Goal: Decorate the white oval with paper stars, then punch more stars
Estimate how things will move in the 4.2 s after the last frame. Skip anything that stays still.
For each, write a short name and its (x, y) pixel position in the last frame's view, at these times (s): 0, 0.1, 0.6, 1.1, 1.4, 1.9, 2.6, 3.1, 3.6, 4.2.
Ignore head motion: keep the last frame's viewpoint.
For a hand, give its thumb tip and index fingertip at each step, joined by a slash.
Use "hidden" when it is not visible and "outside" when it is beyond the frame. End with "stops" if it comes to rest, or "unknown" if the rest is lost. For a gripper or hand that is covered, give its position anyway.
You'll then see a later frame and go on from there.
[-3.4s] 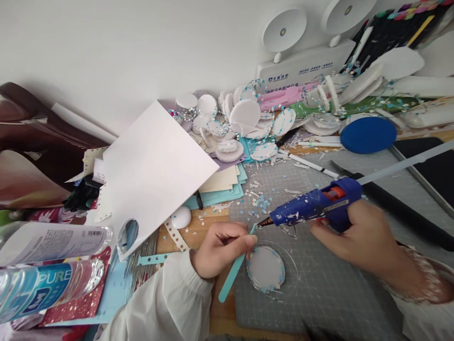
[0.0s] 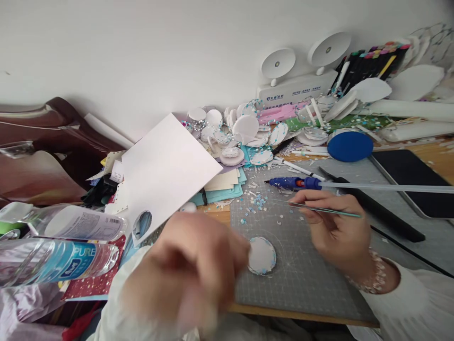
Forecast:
teal tweezers: (326, 210) (321, 204) (306, 200) (308, 197) (305, 204) (288, 210) (285, 210) (289, 209) (302, 217) (296, 217)
white oval with star-decorated rim and wire loop: (261, 256) (261, 256) (261, 256) (266, 261) (261, 241) (253, 238) (253, 239) (253, 236) (254, 229) (256, 235)
tiny blue paper star: hidden hidden (266, 210) (267, 206) (265, 213) (259, 221) (259, 222) (260, 221) hidden hidden
left hand: (231, 223)/(222, 238) (234, 208)/(224, 227) (252, 237)/(247, 239) (262, 247)/(259, 242) (250, 229)/(250, 232) (247, 223)/(248, 227) (247, 224)/(246, 228) (246, 224)/(246, 227) (241, 222)/(247, 222) (242, 227)/(250, 225)
right hand: (299, 208)/(307, 206) (296, 204)/(303, 203) (297, 198)/(296, 203) (298, 197)/(301, 200) (297, 203)/(301, 204) (280, 212)/(279, 213) (276, 212)/(277, 213) (283, 211)/(284, 212) (293, 221)/(292, 215) (287, 219)/(285, 218)

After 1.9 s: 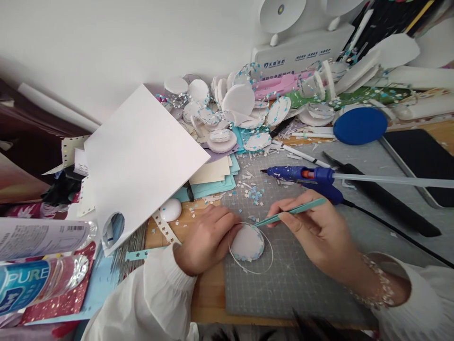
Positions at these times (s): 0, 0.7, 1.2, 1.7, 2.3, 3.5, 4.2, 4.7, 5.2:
teal tweezers: (292, 212) (288, 211) (294, 211) (315, 225) (304, 223) (305, 211) (292, 210) (298, 212) (298, 213)
white oval with star-decorated rim and wire loop: (248, 242) (247, 243) (247, 241) (249, 236) (251, 242) (247, 234) (251, 229) (255, 223) (255, 224)
left hand: (240, 224)/(241, 228) (240, 225)/(239, 229) (239, 226)/(239, 229) (233, 227)/(241, 227) (234, 232)/(244, 230) (234, 218)/(235, 222) (236, 224)/(241, 212) (241, 245)/(247, 207) (249, 254)/(248, 212)
right hand: (282, 214)/(281, 216) (277, 213)/(278, 214) (285, 213)/(287, 214) (301, 227)/(303, 224) (292, 224)/(291, 225) (298, 204)/(293, 213) (265, 224)/(290, 224) (271, 216)/(297, 218) (268, 217)/(295, 220)

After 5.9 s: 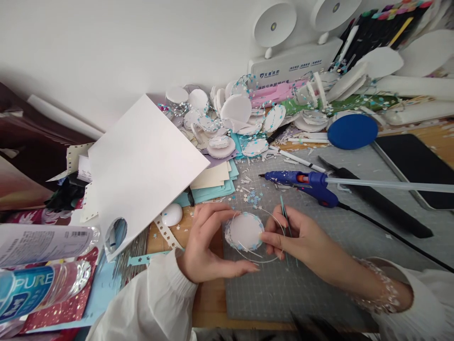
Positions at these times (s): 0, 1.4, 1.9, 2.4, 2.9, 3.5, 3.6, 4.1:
teal tweezers: (287, 224) (289, 228) (288, 228) (293, 227) (288, 228) (330, 222) (330, 218) (310, 222)
white oval with star-decorated rim and wire loop: (245, 231) (249, 231) (249, 232) (251, 222) (248, 228) (248, 235) (249, 237) (254, 250)
left hand: (262, 276)/(242, 216) (259, 277)/(244, 216) (256, 267)/(244, 216) (258, 268)/(236, 210) (257, 260)/(239, 215) (249, 270)/(238, 217) (252, 272)/(241, 220) (252, 294)/(246, 226)
right hand: (256, 234)/(284, 229) (258, 237)/(273, 241) (256, 233)/(272, 241) (260, 228)/(273, 236) (258, 229)/(272, 241) (316, 192)/(295, 210) (334, 192)/(306, 218) (290, 222)/(286, 216)

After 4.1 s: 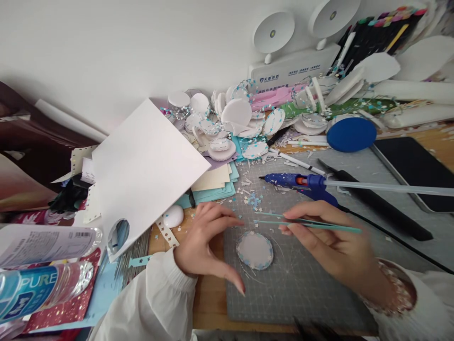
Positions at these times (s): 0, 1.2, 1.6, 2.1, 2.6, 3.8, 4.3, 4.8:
teal tweezers: (309, 224) (262, 268) (310, 225) (304, 222) (289, 215) (291, 229) (306, 222) (326, 214)
white oval with star-decorated rim and wire loop: (255, 251) (255, 251) (255, 251) (255, 251) (255, 251) (255, 255) (255, 255) (255, 260)
left hand: (252, 294)/(246, 227) (227, 227)/(234, 235) (224, 215)/(222, 231) (224, 217)/(234, 214) (225, 218)/(235, 216) (242, 237)/(250, 232) (233, 227)/(244, 229) (242, 237)/(245, 243)
right hand: (289, 223)/(285, 218) (279, 298)/(271, 296) (291, 222)/(286, 222) (284, 218)/(282, 220) (278, 214)/(276, 212) (278, 229)/(278, 229) (288, 221)/(291, 222) (305, 215)/(313, 214)

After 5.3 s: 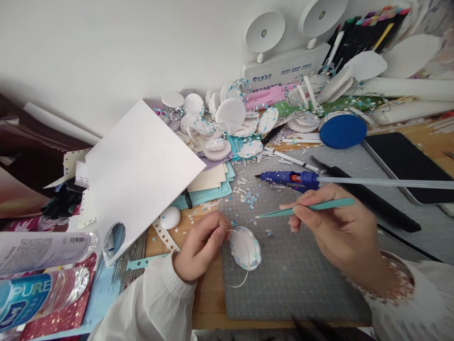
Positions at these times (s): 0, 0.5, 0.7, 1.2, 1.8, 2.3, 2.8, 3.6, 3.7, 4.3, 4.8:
teal tweezers: (308, 208) (293, 216) (284, 218) (277, 224) (288, 213) (291, 209) (283, 207) (276, 214) (276, 214) (297, 205) (298, 213)
white oval with star-decorated rim and wire loop: (245, 247) (245, 251) (244, 251) (244, 251) (253, 262) stops
tiny blue paper star: hidden hidden hidden hidden hidden hidden hidden (236, 222) (236, 222) (252, 210) (249, 211)
left hand: (226, 226)/(223, 244) (240, 232)/(241, 243) (235, 223)/(232, 234) (237, 218)/(238, 219) (245, 244)/(257, 244) (232, 224)/(244, 226) (232, 224)/(244, 226) (245, 226)/(245, 230) (245, 225)/(246, 232) (238, 221)/(246, 219) (236, 218)/(231, 221)
right hand: (298, 210)/(303, 209) (280, 217)/(282, 219) (270, 218)/(271, 221) (268, 226)/(267, 230) (273, 211)/(271, 212) (275, 207)/(274, 209) (270, 206)/(269, 206) (270, 215)/(276, 217) (270, 214)/(275, 215) (285, 205)/(290, 207) (285, 212)/(289, 214)

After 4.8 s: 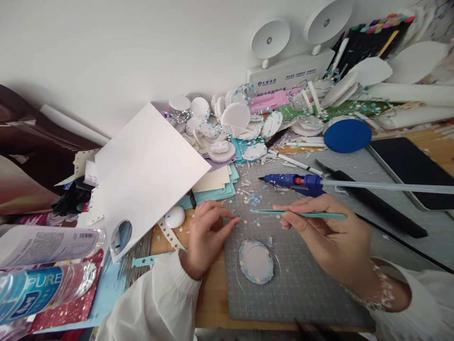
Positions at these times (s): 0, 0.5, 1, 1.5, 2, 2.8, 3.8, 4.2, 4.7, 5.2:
blue hot glue gun: (299, 183) (299, 183) (299, 183) (299, 183) (299, 183) (299, 183) (310, 199) (308, 204) (308, 206) (308, 209)
teal tweezers: (302, 214) (286, 261) (225, 268) (222, 285) (225, 284) (220, 262) (228, 262) stops
tiny blue paper star: (253, 211) (243, 215) (221, 216) (241, 242) (243, 243) (230, 216) (240, 221) (243, 222) stops
left hand: (240, 219)/(235, 221) (240, 229)/(249, 235) (229, 237)/(230, 258) (243, 272)/(216, 278) (244, 273)/(216, 276) (233, 231)/(226, 253) (243, 238)/(230, 261) stops
right hand: (289, 213)/(292, 215) (294, 259)/(271, 261) (258, 263)/(238, 274) (243, 244)/(245, 258) (246, 244)/(250, 259) (328, 205)/(344, 192) (296, 215)/(309, 227) (295, 219)/(313, 236) (295, 220)/(306, 234) (295, 216)/(300, 219)

